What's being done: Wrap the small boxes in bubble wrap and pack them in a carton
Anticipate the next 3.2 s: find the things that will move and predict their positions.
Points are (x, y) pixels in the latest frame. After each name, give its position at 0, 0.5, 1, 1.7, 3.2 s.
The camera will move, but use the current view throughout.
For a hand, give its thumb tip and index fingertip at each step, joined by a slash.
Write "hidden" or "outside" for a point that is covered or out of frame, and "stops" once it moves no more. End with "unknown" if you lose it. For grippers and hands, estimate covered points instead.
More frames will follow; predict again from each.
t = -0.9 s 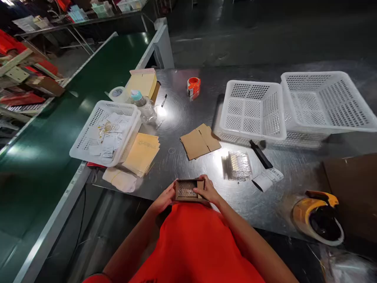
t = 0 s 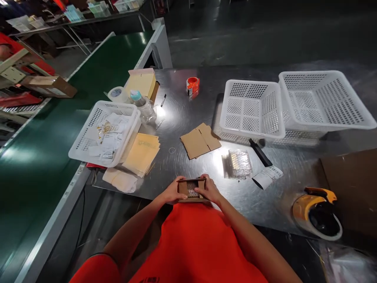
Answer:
left hand: (188, 200)/(186, 180) (185, 195)/(185, 177) (185, 184)/(186, 180) (189, 190)/(191, 185) (185, 194)/(186, 186)
right hand: (195, 189)/(200, 179) (197, 194)/(199, 178) (198, 193)/(199, 174) (202, 181)/(201, 186) (202, 189)/(204, 185)

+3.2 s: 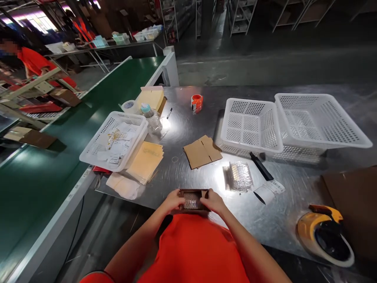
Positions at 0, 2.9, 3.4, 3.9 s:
small brown cardboard carton: (193, 201) (186, 210) (185, 211) (193, 202)
bubble-wrapped bundle of small boxes: (190, 203) (247, 175) stops
right hand: (202, 199)/(204, 195) (210, 190)/(202, 196) (206, 193)/(200, 192) (208, 185)/(207, 178)

